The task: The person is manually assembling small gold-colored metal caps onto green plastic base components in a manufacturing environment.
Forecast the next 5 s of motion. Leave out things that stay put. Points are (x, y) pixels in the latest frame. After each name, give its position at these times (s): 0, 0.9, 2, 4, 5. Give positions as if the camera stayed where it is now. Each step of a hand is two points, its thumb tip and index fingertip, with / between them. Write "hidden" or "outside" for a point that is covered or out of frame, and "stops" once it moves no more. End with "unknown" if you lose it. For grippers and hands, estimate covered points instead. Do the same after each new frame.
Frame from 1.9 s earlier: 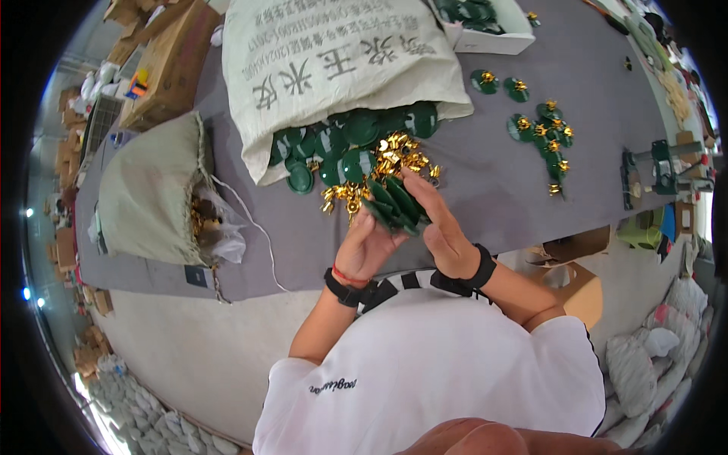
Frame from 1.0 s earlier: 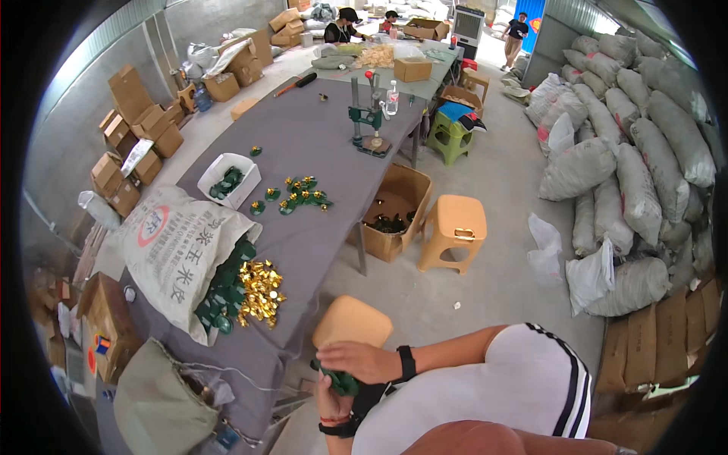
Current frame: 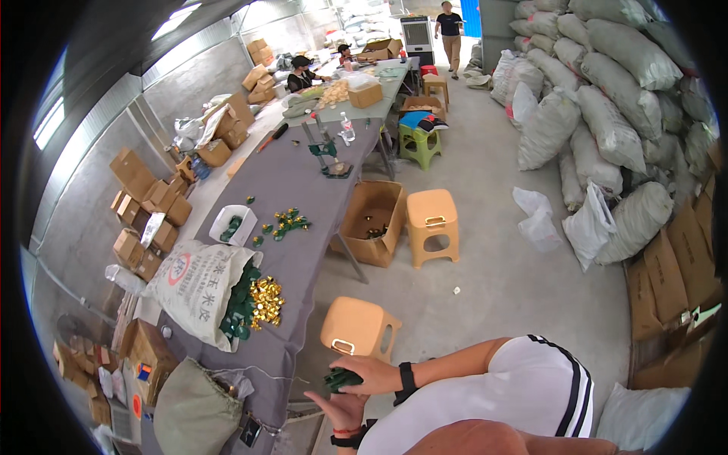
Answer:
stack of green plastic lids: (342, 379) (347, 380) (347, 390) (321, 452) hidden
left hand: (305, 391)/(337, 368) (314, 373)/(335, 357) (319, 379)/(339, 366) (289, 423)/(305, 414) (305, 406)/(319, 404)
right hand: (346, 389)/(333, 366) (353, 387)/(339, 361) (356, 400)/(333, 368) (545, 279)/(520, 254) (405, 425)/outside

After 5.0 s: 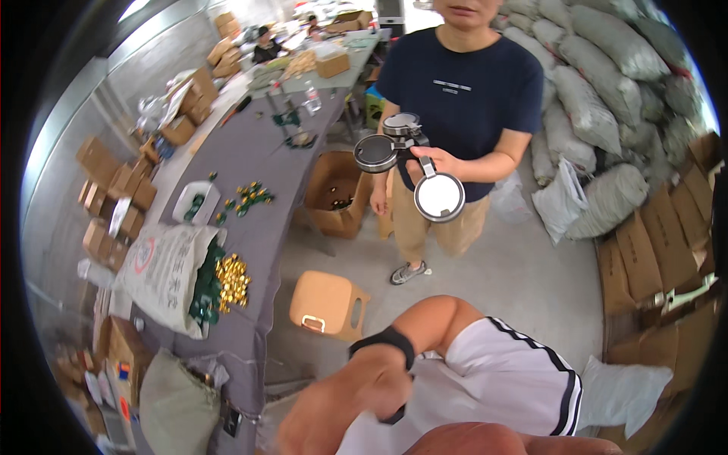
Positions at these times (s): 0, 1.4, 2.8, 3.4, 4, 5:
stack of green plastic lids: hidden (308, 382) (283, 393) (320, 405) (315, 419) (300, 426)
bunch of three silver lids with black handles: (408, 165) (408, 165) (307, 351) (286, 366) (307, 351) (286, 392)
left hand: (281, 390)/(295, 386) (278, 383)/(301, 350) (246, 391)/(278, 356) (287, 396)/(330, 377) (295, 413)/(325, 391) (269, 429)/(308, 404)
right hand: (394, 432)/outside (381, 288)/(375, 287) (341, 316)/(342, 320) (332, 343)/(340, 334) (353, 340)/(329, 327) (310, 359)/(307, 354)

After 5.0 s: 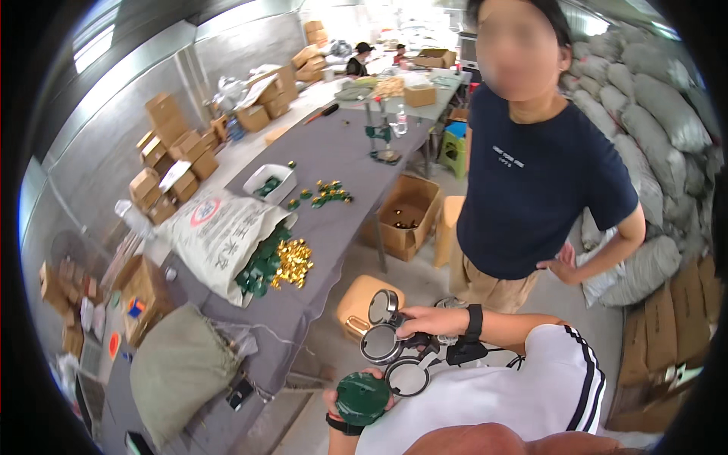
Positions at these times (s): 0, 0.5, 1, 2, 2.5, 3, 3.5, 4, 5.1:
stack of green plastic lids: (362, 398) (367, 377) (370, 375) (375, 380) (374, 381) (373, 381) (374, 382) (355, 372) (332, 381)
bunch of three silver lids with black handles: (394, 342) (408, 329) (410, 326) (415, 333) (418, 333) (416, 335) (419, 332) (400, 316) (365, 325)
left hand: (325, 397)/(377, 377) (332, 364)/(387, 354) (332, 361)/(387, 352) (340, 369)/(392, 357) (342, 367)/(390, 356) (340, 368)/(388, 358) (340, 372)/(388, 361) (320, 366)/(366, 345) (301, 374)/(337, 354)
right hand: (397, 332)/(389, 331) (414, 316)/(406, 316) (415, 314)/(407, 315) (423, 317)/(415, 324) (425, 318)/(414, 322) (425, 320)/(413, 321) (430, 319)/(417, 320) (412, 304)/(400, 303) (371, 310)/(363, 311)

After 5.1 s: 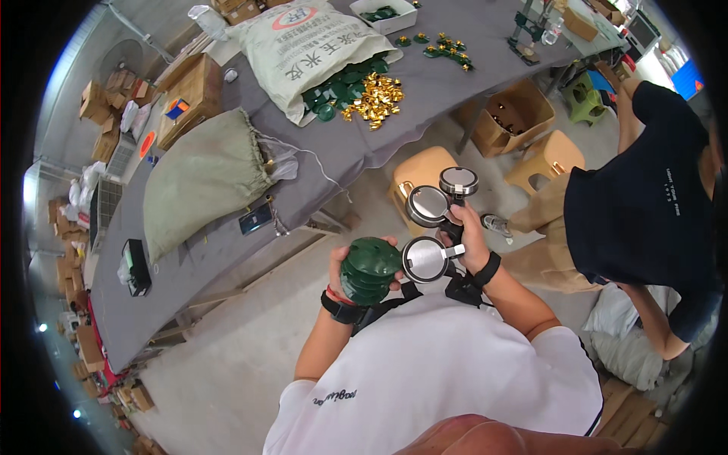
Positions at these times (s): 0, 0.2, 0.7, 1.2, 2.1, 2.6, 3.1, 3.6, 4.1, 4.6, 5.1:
stack of green plastic lids: (370, 271) (344, 268) (309, 218) (282, 146) (223, 152) (226, 147) (219, 157) (221, 159) (226, 162) (224, 170) (222, 170)
bunch of three silver lids with black handles: (437, 217) (411, 213) (373, 157) (333, 120) (279, 112) (289, 110) (279, 119) (277, 125) (280, 121) (275, 123) (271, 130)
left hand: (338, 246)/(391, 239) (317, 247)/(367, 243) (286, 203)/(328, 194) (263, 135)/(296, 126) (201, 152)/(235, 131) (203, 150)/(240, 127) (197, 162)/(229, 136) (200, 160)/(229, 137) (206, 160)/(233, 137) (202, 170)/(229, 145) (201, 171)/(225, 143)
right hand: (454, 206)/(443, 200) (426, 200)/(415, 196) (384, 138)/(378, 138) (336, 107)/(332, 108) (290, 97)/(287, 98) (302, 97)/(299, 96) (293, 100)/(288, 104) (293, 106)/(284, 116) (297, 103)/(285, 112) (291, 105)/(282, 114) (288, 111)/(279, 119)

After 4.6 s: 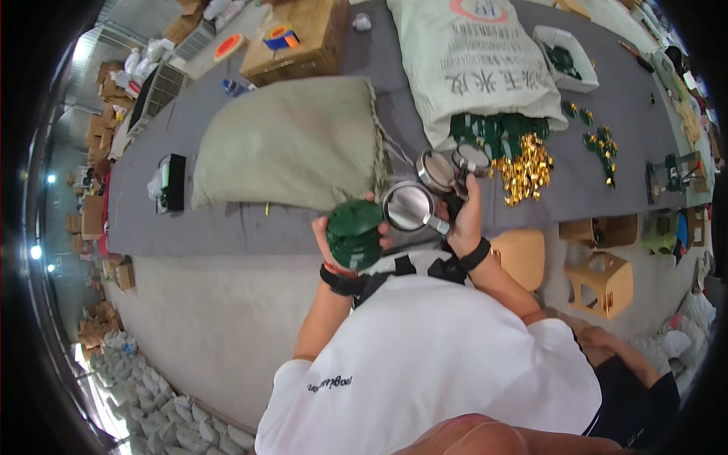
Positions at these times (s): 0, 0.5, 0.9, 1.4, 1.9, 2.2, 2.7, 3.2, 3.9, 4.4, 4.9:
stack of green plastic lids: (355, 234) (353, 234) (351, 232) (347, 231) (335, 254) (335, 268) (288, 231) (284, 228) (310, 220) (313, 216) (313, 209)
bunch of three silver lids with black handles: (437, 182) (428, 188) (429, 188) (422, 183) (427, 145) (408, 152) (344, 138) (390, 128) (395, 115) (398, 119) (401, 115)
left hand: (320, 215)/(371, 193) (318, 215)/(368, 193) (317, 217)/(365, 191) (310, 216)/(359, 189) (301, 248)/(338, 216) (304, 264)/(332, 233) (265, 225)/(291, 204) (265, 219)/(290, 206) (282, 215)/(309, 201) (285, 210)/(314, 194) (287, 195)/(322, 183)
right hand: (470, 175)/(450, 173) (462, 182)/(443, 177) (462, 182)/(444, 177) (454, 181)/(436, 177) (458, 137)/(440, 142) (433, 141)/(423, 152) (367, 127)/(361, 134) (410, 124)/(407, 129) (400, 104)/(402, 113) (404, 114)/(415, 119) (405, 153)/(408, 146)

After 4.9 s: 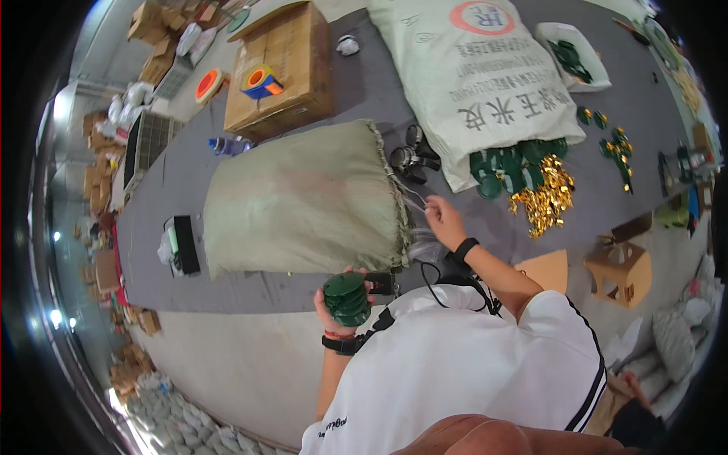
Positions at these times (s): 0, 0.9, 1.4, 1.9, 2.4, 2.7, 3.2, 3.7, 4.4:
stack of green plastic lids: (346, 298) (410, 304) (439, 272) (480, 240) (493, 225) (495, 220) (506, 239) (503, 243) (510, 266)
small gold metal cap: hidden hidden hidden hidden hidden hidden hidden (531, 226) (537, 257)
left hand: (316, 289)/(349, 267) (409, 269)/(432, 276) (424, 246)/(457, 252) (460, 214)/(492, 214) (475, 200)/(504, 204) (480, 193)/(507, 199) (507, 214)/(517, 215) (500, 213)/(516, 218) (514, 232)/(530, 250)
right hand: (428, 210)/(430, 199) (404, 321)/(429, 286) (493, 253)/(498, 224) (536, 214)/(538, 219) (527, 209)/(529, 211) (539, 209)/(536, 217) (538, 206)/(537, 209) (532, 238)/(533, 230) (541, 270)/(545, 265)

